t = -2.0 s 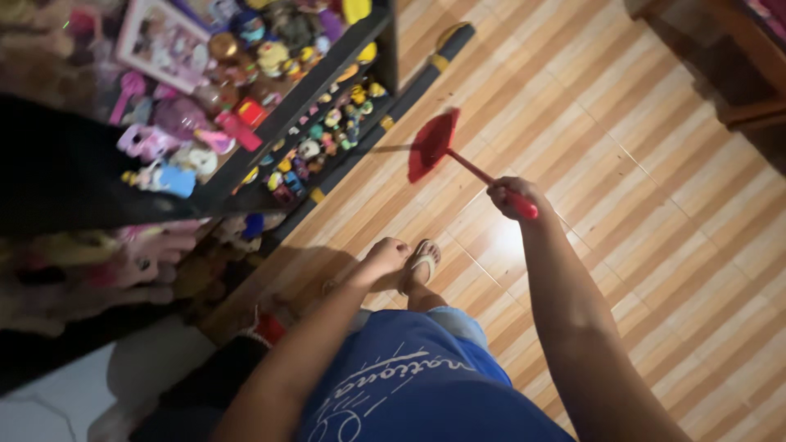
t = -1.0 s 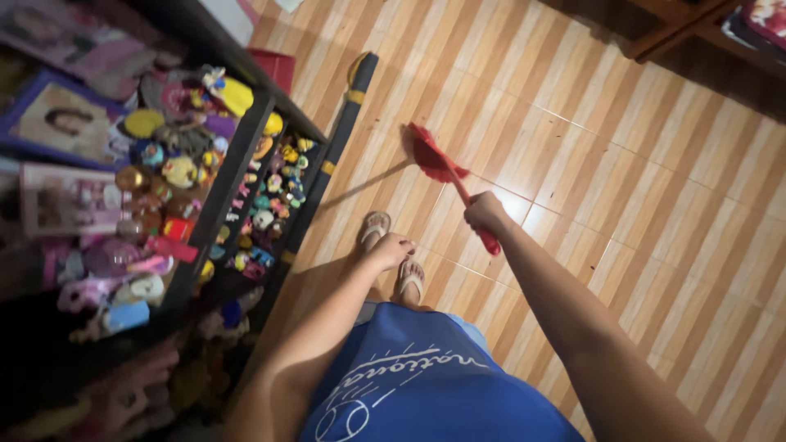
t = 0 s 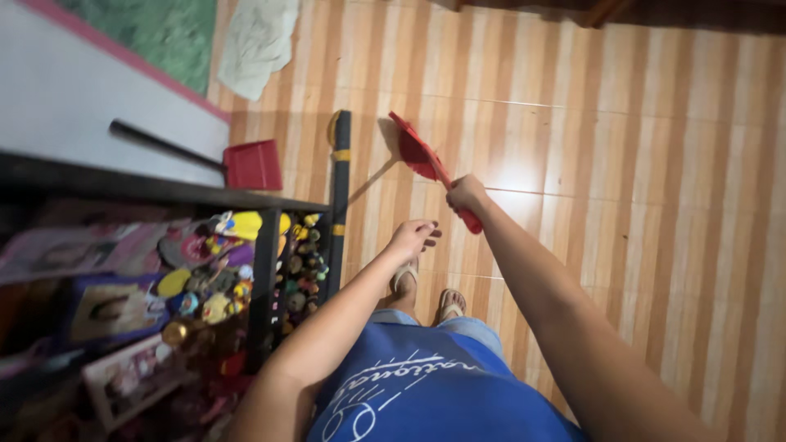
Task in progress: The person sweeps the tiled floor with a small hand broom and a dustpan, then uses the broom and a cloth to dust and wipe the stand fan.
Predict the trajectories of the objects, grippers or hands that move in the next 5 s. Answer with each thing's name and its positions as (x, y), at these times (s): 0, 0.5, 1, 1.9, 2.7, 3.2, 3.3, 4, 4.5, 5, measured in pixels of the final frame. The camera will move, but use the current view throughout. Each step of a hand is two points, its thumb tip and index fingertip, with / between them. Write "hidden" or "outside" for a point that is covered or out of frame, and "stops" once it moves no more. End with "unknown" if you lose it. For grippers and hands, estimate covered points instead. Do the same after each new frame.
red plastic broom: (435, 168) (562, 299) (574, 283) (755, 350) (774, 235) (785, 229) (753, 202) outside (744, 55) outside
left hand: (432, 226)/(438, 225) (559, 337)/(565, 341) (577, 310)/(582, 306) (659, 297)/(663, 293) outside outside outside outside outside outside
right hand: (450, 198)/(450, 200) (570, 352)/(565, 337) (551, 285)/(562, 279) (724, 350)/(724, 354) (771, 275)/(764, 267) (780, 238)/(780, 234) (750, 219)/(749, 215) outside (764, 81)/(751, 80) outside

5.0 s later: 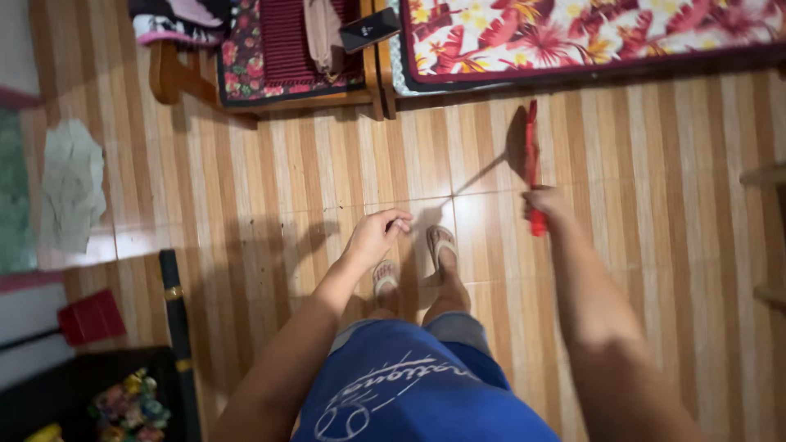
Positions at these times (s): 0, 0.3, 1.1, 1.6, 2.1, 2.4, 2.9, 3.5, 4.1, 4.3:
red plastic broom: (533, 168) (405, 185) (355, 209) (291, 230) (213, 242) (197, 269) (236, 372) (131, 236) (155, 243) (106, 196)
left hand: (401, 223)/(408, 218) (402, 205)/(409, 197) (331, 231)/(332, 222) (243, 277)/(247, 267) (206, 317)/(207, 306) (219, 332)/(220, 324) (250, 349)/(268, 344) (205, 282)/(216, 277) (174, 272)/(187, 264) (162, 268)/(179, 261)
right hand: (516, 195)/(518, 193) (408, 206)/(408, 207) (354, 224)/(352, 229) (322, 239)/(324, 245) (226, 234)/(224, 239) (222, 264)/(223, 270) (255, 348)/(260, 346) (152, 224)/(160, 224) (174, 226)/(178, 228) (127, 190)/(131, 189)

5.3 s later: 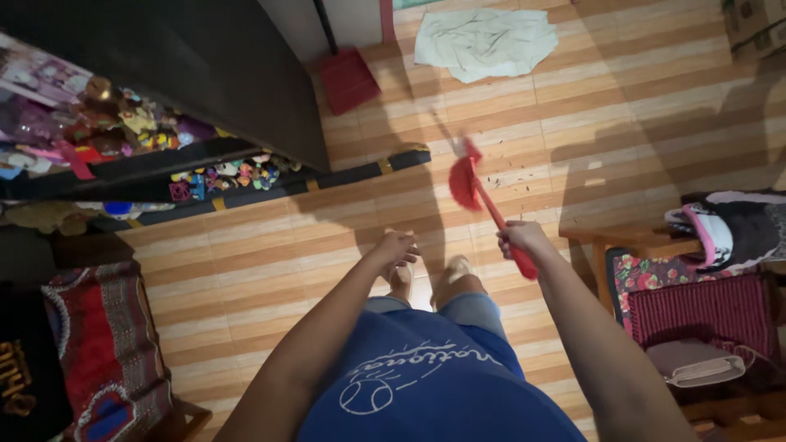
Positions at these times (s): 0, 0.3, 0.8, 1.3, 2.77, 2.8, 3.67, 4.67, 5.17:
red plastic broom: (489, 205) (418, 168) (491, 110) (535, 129) (528, 297) (527, 292) (566, 337) (578, 323) (580, 290)
left hand: (413, 236)/(416, 242) (417, 193)/(428, 197) (448, 151)/(451, 153) (506, 134)/(505, 139) (520, 286)/(523, 281) (518, 287)/(521, 283) (538, 292)/(540, 290) (560, 273)/(560, 272) (558, 248)/(559, 246)
right hand: (497, 232)/(495, 233) (439, 198)/(432, 201) (511, 122)/(506, 124) (556, 164)/(547, 158) (506, 290)/(505, 288) (505, 293)/(503, 291) (535, 335)/(539, 333) (539, 320)/(555, 328) (553, 290)/(575, 296)

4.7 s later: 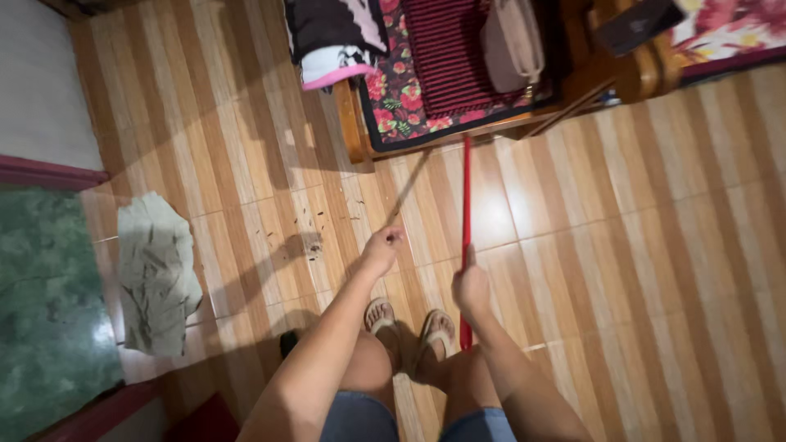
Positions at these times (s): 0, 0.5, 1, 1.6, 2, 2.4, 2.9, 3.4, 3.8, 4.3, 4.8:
red plastic broom: (467, 215) (433, 172) (459, 257) (410, 273) (464, 315) (295, 304) (343, 303) (217, 266) (284, 169) (253, 102) (176, 223)
left hand: (402, 238)/(402, 233) (380, 205)/(379, 200) (395, 265)/(396, 258) (347, 334)/(348, 320) (325, 356)/(327, 343) (299, 348)/(305, 336) (257, 359)/(261, 347) (237, 305)/(242, 291) (229, 249)/(236, 242) (198, 226)/(205, 220) (113, 257)/(127, 247)
right hand: (465, 271)/(475, 245) (435, 203)/(440, 176) (498, 326)/(487, 295) (413, 328)/(414, 312) (481, 380)/(476, 356) (308, 335)/(304, 344) (349, 349)/(348, 347) (252, 316)/(243, 301) (292, 208)/(295, 208) (283, 147)/(284, 140) (210, 259)/(201, 252)

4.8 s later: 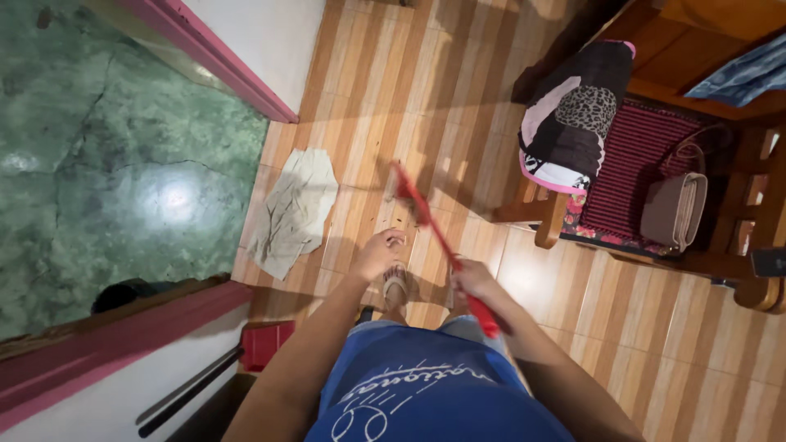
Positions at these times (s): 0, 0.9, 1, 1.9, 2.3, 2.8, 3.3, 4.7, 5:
red plastic broom: (440, 239) (419, 235) (442, 224) (450, 256) (403, 258) (275, 284) (180, 306) (225, 290) (226, 286)
left hand: (398, 243)/(402, 238) (354, 253)/(355, 245) (350, 255)/(351, 248) (379, 284)/(379, 277) (380, 290)/(374, 275) (287, 290)/(284, 278) (189, 304)/(186, 305) (196, 255)/(196, 256) (200, 251)/(197, 252)
right hand: (454, 275)/(447, 266) (441, 279)/(439, 253) (466, 272)/(464, 246) (455, 280)/(456, 285) (410, 264)/(408, 266) (297, 290)/(300, 297) (285, 271)/(285, 266) (297, 224)/(299, 222) (299, 248)/(299, 246)

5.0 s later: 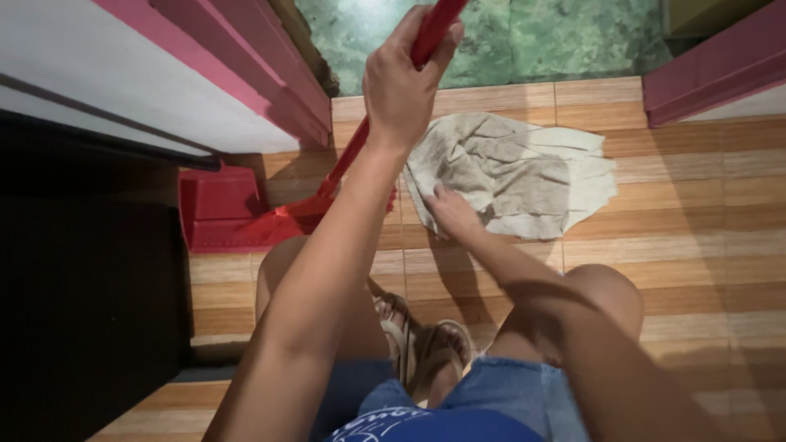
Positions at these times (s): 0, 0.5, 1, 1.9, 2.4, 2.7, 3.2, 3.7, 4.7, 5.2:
red plastic broom: (360, 138) (358, 137) (392, 19) hidden hidden hidden hidden hidden hidden hidden
off-white cloth rag: (506, 176) (505, 177) (536, 121) hidden hidden outside outside hidden outside hidden
left hand: (458, 28)/(443, 20) (446, 38)/(434, 31) outside/(417, 25) unknown
right hand: (431, 211)/(432, 208) (420, 210)/(416, 206) (598, 146)/(592, 135) unknown

